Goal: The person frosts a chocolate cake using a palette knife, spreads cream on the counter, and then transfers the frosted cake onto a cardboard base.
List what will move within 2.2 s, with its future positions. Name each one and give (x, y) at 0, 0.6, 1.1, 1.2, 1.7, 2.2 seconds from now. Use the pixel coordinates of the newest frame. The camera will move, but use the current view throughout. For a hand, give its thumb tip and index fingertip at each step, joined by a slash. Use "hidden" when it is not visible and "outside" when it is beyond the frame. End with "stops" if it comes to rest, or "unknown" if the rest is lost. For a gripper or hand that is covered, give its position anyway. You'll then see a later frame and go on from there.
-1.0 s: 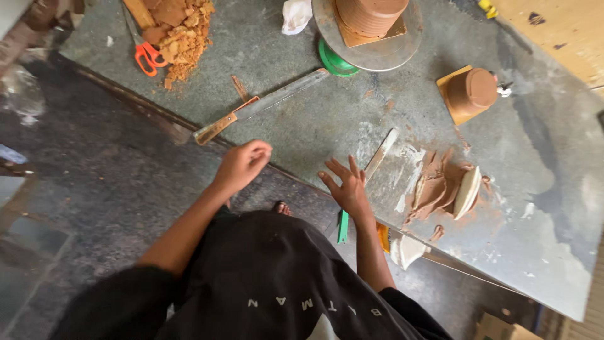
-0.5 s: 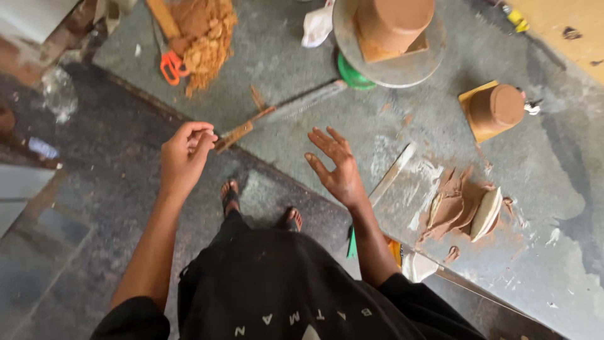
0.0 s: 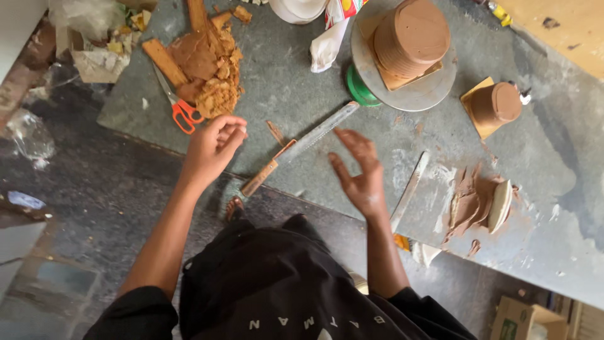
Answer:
left hand: (243, 130)/(243, 125) outside outside unknown
right hand: (330, 160)/(338, 133) (459, 108)/(480, 100) (452, 110)/(472, 105) (444, 101)/(463, 96) (469, 95)/(500, 87) (292, 75)/(286, 46)

